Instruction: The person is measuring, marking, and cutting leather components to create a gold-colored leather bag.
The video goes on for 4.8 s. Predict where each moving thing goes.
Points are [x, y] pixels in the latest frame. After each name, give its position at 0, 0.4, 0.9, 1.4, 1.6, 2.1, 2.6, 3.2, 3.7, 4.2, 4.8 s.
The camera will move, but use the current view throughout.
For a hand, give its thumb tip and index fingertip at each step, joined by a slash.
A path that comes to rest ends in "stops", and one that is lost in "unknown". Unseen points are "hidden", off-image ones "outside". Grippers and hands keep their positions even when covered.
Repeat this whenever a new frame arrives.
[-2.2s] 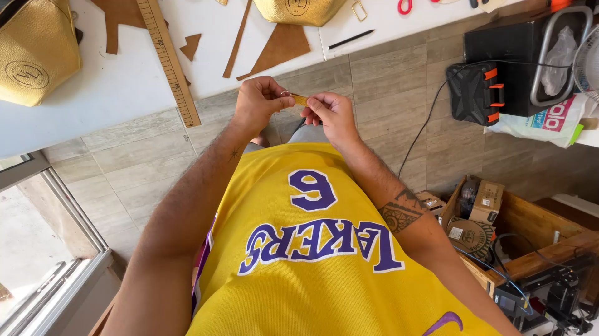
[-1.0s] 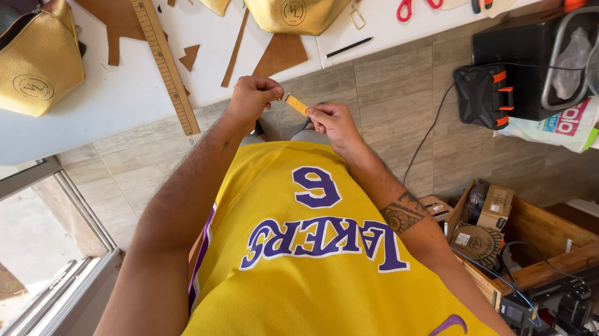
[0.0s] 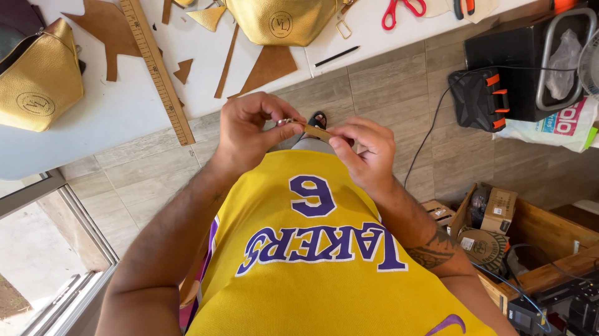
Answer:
small gold leather strip: [317, 133] [350, 143] [366, 126] [368, 105] [370, 103] [366, 86] [375, 101] [391, 95] [370, 116] [365, 103] [372, 96]
small metal ring: [288, 122] [314, 125] [356, 130] [340, 110] [346, 107] hidden hidden [328, 129] [213, 53] [211, 32] [211, 32]
left hand: [310, 133]/[285, 128] [339, 178]/[331, 183] [336, 149]/[353, 109] [357, 115]/[352, 103] [357, 117]/[355, 106] [349, 102]/[346, 96] [359, 120]/[358, 102] [325, 126]/[327, 119] [208, 58]/[197, 44] [353, 122]/[362, 118] [366, 112]/[358, 108]
right hand: [327, 136]/[326, 132] [363, 147]/[346, 157] [376, 118]/[366, 124] [380, 102]/[370, 115] [382, 100]/[375, 114] [385, 94]/[375, 97] [379, 103]/[377, 107] [417, 84]/[420, 88] [394, 99]/[399, 106] [372, 92]/[376, 98] [367, 99]/[365, 102]

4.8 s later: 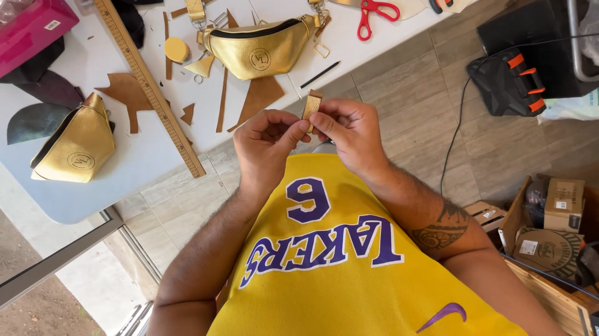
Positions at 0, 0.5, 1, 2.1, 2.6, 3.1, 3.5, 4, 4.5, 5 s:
small gold leather strip: [312, 108] [329, 111] [333, 114] [338, 117] [340, 118] [323, 105] [316, 102] [317, 103] [320, 97] [317, 96]
left hand: [306, 124]/[301, 121] [327, 129]/[320, 119] [330, 130]/[324, 125] [337, 137]/[329, 130] [337, 137]/[334, 136] [326, 121]/[326, 127] [322, 117]/[322, 124] [326, 116]/[322, 125] [326, 109]/[327, 117] [322, 109]/[323, 116]
right hand: [308, 112]/[309, 114] [327, 113]/[325, 121] [332, 114]/[330, 126] [337, 115]/[336, 125] [340, 116]/[342, 132] [344, 111]/[335, 116] [320, 124]/[324, 118] [329, 119]/[331, 115] stops

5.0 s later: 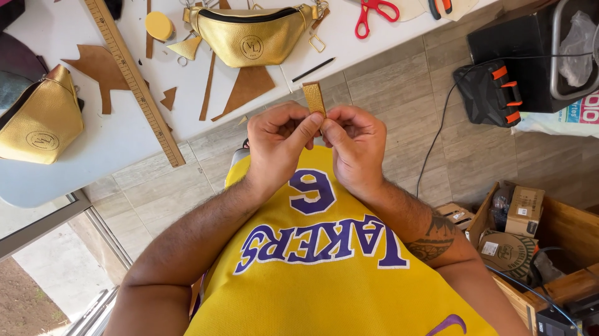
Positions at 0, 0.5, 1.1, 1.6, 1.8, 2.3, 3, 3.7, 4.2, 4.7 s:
small gold leather strip: [314, 99] [312, 101] [301, 106] [297, 112] [294, 115] [276, 108] outside outside outside outside
red-handled scissors: [367, 4] [367, 4] [367, 4] [367, 4] [367, 4] [367, 4] outside outside outside outside
left hand: [318, 114]/[319, 122] [320, 121]/[316, 126] [306, 122]/[306, 131] [303, 129]/[302, 136] [300, 133]/[299, 140] [281, 123]/[278, 132] outside outside outside outside
right hand: [322, 120]/[328, 116] [319, 125]/[325, 120] [316, 131]/[320, 123] [308, 135]/[312, 129] [305, 138]/[309, 132] [281, 130]/[285, 126] [368, 19]/outside outside outside outside

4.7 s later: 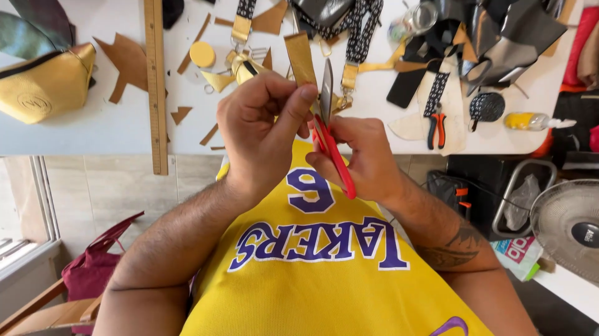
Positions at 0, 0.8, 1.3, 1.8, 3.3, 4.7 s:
small gold leather strip: [300, 62] [290, 82] [292, 92] [292, 98] [301, 102] [307, 107]
red-handled scissors: [321, 123] [313, 131] [313, 138] [312, 144] [318, 146] [320, 148]
left hand: [312, 87]/[302, 107] [301, 101]/[288, 121] [301, 110]/[294, 123] [300, 113]/[293, 129] [308, 119]/[298, 136] [311, 126]/[299, 146]
right hand: [309, 154]/[318, 147] [306, 162]/[316, 160] [308, 163]/[307, 155] [308, 169]/[306, 161] [310, 166]/[317, 170] [312, 168]/[320, 168]

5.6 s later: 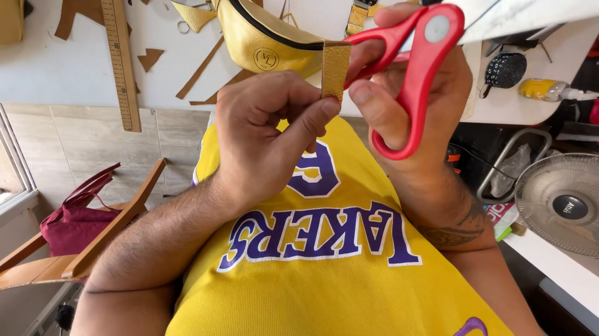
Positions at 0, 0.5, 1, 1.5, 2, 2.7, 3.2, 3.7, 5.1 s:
small gold leather strip: [334, 71] [337, 80] [325, 84] [320, 90] [303, 81] [310, 79] [304, 75] [319, 82] [318, 71]
red-handled scissors: [436, 28] [428, 17] [409, 30] [401, 39] [348, 91] [323, 118] [330, 99] [393, 60] [376, 88]
left hand: [341, 97]/[318, 125] [352, 126]/[323, 116] [325, 70]/[320, 78] [323, 78]/[315, 81] [297, 65]/[292, 80] [301, 60]/[295, 78] [296, 59]/[290, 77] [314, 70]/[308, 86] [309, 67]/[285, 5]
right hand: [354, 79]/[377, 22] [347, 68]/[372, 13] [333, 77]/[361, 20] [326, 82]/[355, 45] [320, 132]/[313, 114] [306, 145]/[323, 143] [309, 136]/[321, 136] [326, 103]/[353, 45] [324, 127]/[340, 83]

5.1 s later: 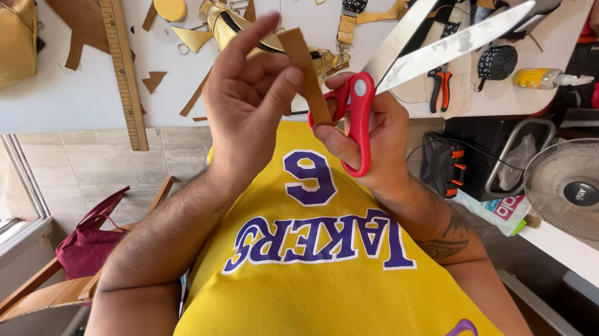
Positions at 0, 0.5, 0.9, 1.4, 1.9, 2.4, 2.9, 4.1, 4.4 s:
small gold leather strip: [305, 77] [293, 79] [301, 80] [301, 87] [304, 86] [295, 87] [318, 120] [356, 95] [356, 95]
red-handled scissors: [360, 88] [351, 93] [350, 94] [327, 125] [331, 129] [338, 89] [361, 115] [414, 139] [402, 160]
long wooden ruler: [121, 51] [121, 51] [121, 51] [121, 51] [121, 51] [121, 51] [121, 51] [121, 51] [65, 5]
left hand: [297, 74]/[270, 21] [291, 79]/[255, 74] [305, 88]/[299, 72] [300, 85]/[286, 48] [302, 84]/[276, 35] [292, 86]/[251, 39] [313, 119]/[309, 92] [144, 94]/[111, 80] [146, 78]/[117, 56]
right hand: [315, 128]/[327, 86] [309, 135]/[318, 90] [311, 139]/[316, 96] [307, 154]/[312, 146] [313, 155]/[322, 145] [321, 132]/[313, 99] [335, 134]/[348, 114] [401, 150]/[416, 138] [388, 176]/[405, 162]

